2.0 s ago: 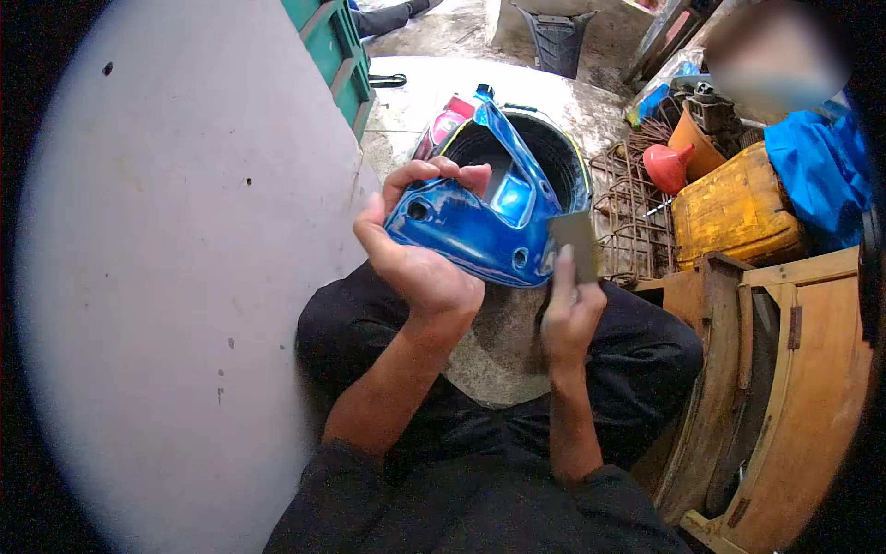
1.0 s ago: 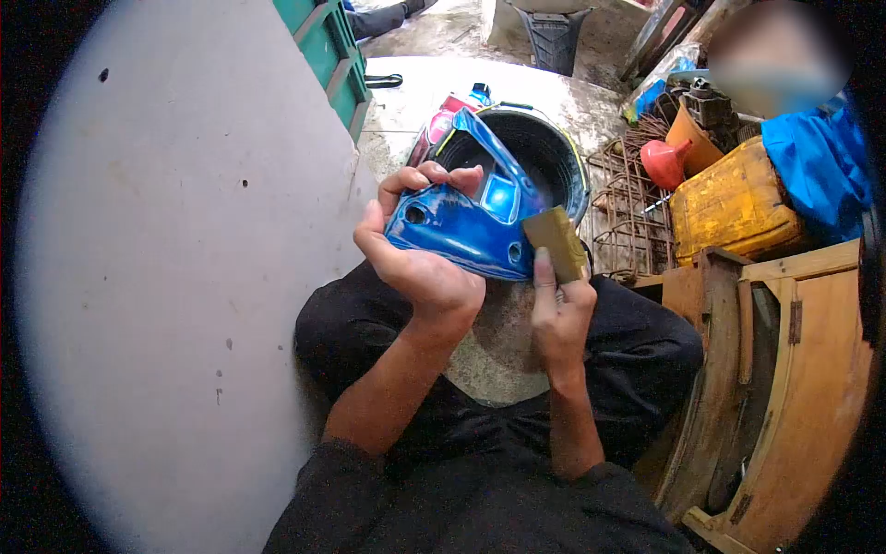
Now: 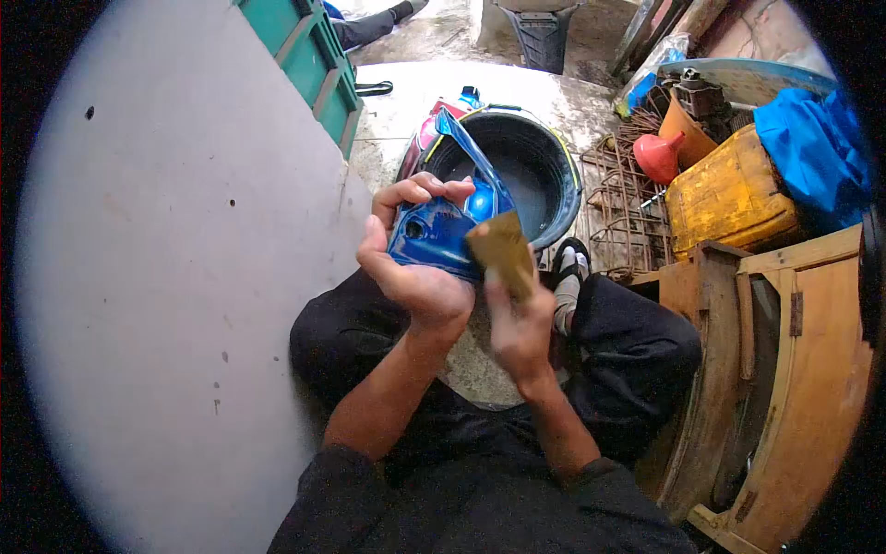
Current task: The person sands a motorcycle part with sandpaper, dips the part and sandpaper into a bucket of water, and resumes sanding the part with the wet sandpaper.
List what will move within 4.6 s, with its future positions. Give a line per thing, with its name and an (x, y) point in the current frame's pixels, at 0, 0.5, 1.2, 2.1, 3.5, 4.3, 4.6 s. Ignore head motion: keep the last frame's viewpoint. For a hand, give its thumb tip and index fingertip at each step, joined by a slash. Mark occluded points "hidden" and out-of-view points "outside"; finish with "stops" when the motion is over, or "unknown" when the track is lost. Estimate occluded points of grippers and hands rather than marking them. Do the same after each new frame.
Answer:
blue motorcycle fairing part: (460, 235) (472, 236) (477, 231) (482, 234) (531, 234) (475, 232) (468, 238)
folded brown sandpaper: (503, 252) (513, 250) (522, 240) (550, 244) (497, 223) (519, 254) (525, 239)
left hand: (363, 218)/(416, 194) (377, 211)/(431, 190) (380, 207)/(433, 190) (368, 207)/(413, 182) (412, 181)/(477, 163) (419, 188)/(484, 171) (427, 191)/(490, 176)
right hand: (491, 270)/(484, 246) (500, 258)/(494, 247) (514, 253)/(508, 235) (517, 281)/(511, 246) (474, 274)/(459, 224) (488, 295)/(481, 251) (489, 279)/(484, 234)

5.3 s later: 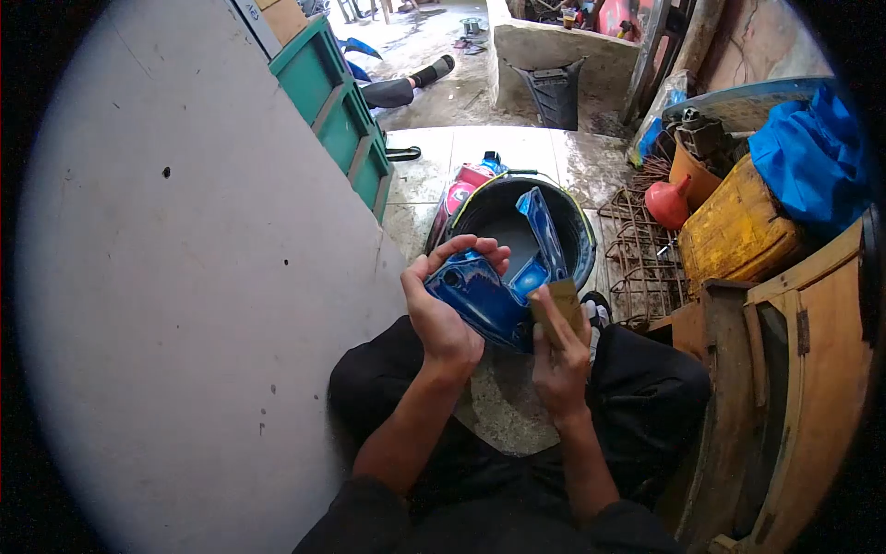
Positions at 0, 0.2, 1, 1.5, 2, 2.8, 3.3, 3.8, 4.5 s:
blue motorcycle fairing part: (501, 305) (501, 307) (502, 308) (486, 307) (495, 307) (484, 296) (469, 290) (475, 297) (482, 298)
folded brown sandpaper: (559, 313) (554, 297) (552, 288) (548, 296) (540, 272) (534, 313) (498, 316) (514, 313) (631, 284)
left hand: (422, 258)/(470, 235) (417, 258)/(467, 238) (435, 259)/(490, 249) (397, 251)/(458, 238) (424, 248)/(477, 240) (404, 248)/(456, 235) (390, 257)/(435, 238) (401, 262)/(440, 245) (389, 257)/(432, 241)
right hand: (537, 328)/(536, 296) (546, 310)/(543, 278) (531, 307)/(524, 274) (530, 314)/(520, 286) (529, 285)/(521, 253) (508, 333)/(509, 296) (496, 333)/(489, 293) (509, 325)/(500, 289) (614, 294)/(611, 269)

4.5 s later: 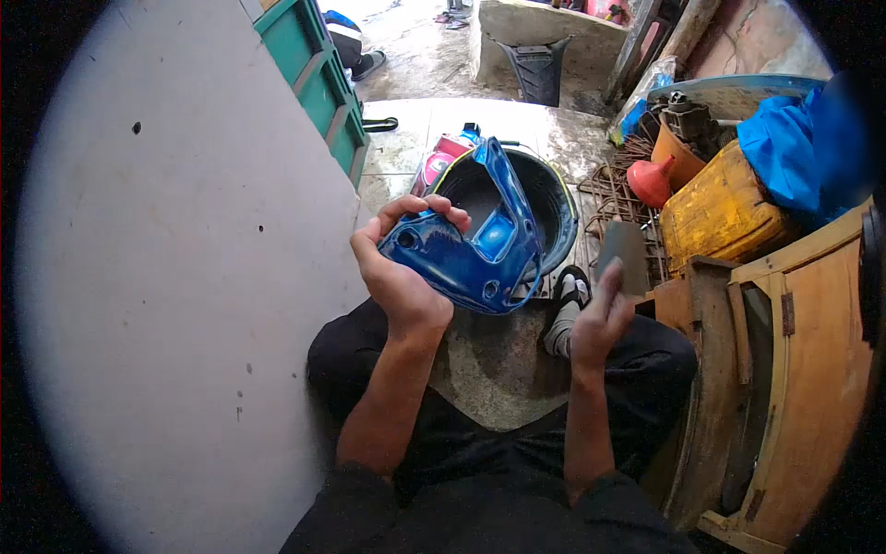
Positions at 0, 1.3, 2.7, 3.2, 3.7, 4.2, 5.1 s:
folded brown sandpaper: (622, 255) (507, 274) (500, 282) (506, 280) (504, 286) (507, 289) (586, 268)
left hand: (373, 219)/(421, 202) (376, 239)/(410, 215) (388, 234)/(422, 217) (403, 237)/(436, 222) (414, 236)/(447, 223) (410, 236)/(444, 222) (402, 233)/(437, 217)
right hand: (605, 263)/(601, 239) (503, 290)/(503, 252) (493, 301)/(485, 259) (504, 291)/(502, 250) (499, 304)/(488, 267) (506, 298)/(501, 260) (579, 285)/(591, 259)

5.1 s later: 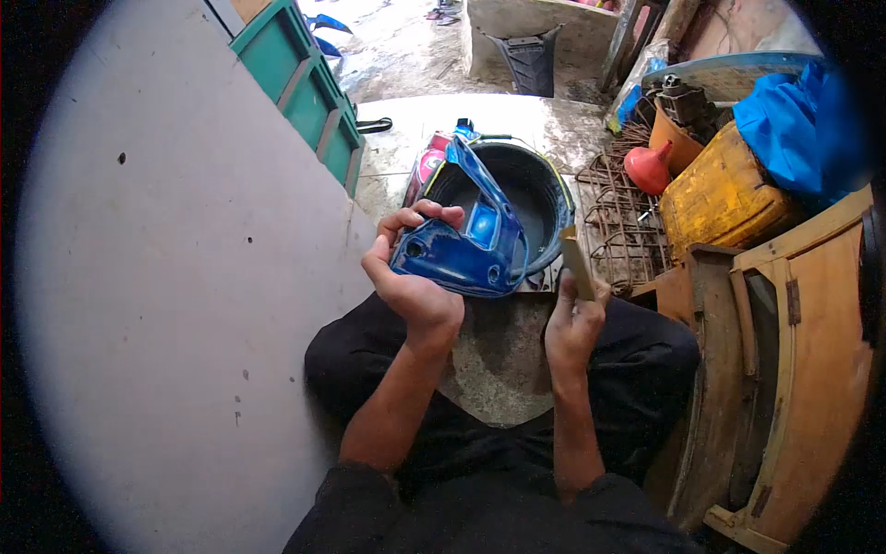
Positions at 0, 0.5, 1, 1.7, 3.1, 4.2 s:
blue motorcycle fairing part: (468, 256) (469, 264) (463, 258) (464, 259) (459, 276) (459, 285)
folded brown sandpaper: (576, 262) (544, 256) (511, 266) (509, 276) (539, 271) (528, 256)
left hand: (380, 236)/(414, 218) (383, 234)/(418, 219) (376, 236)/(409, 223) (376, 228)/(410, 216) (372, 217)/(399, 210) (379, 210)/(407, 210)
right hand: (569, 279)/(581, 252) (528, 283)/(530, 261) (500, 295)/(498, 255) (508, 302)/(503, 266) (518, 316)/(508, 282) (521, 273)/(517, 247)

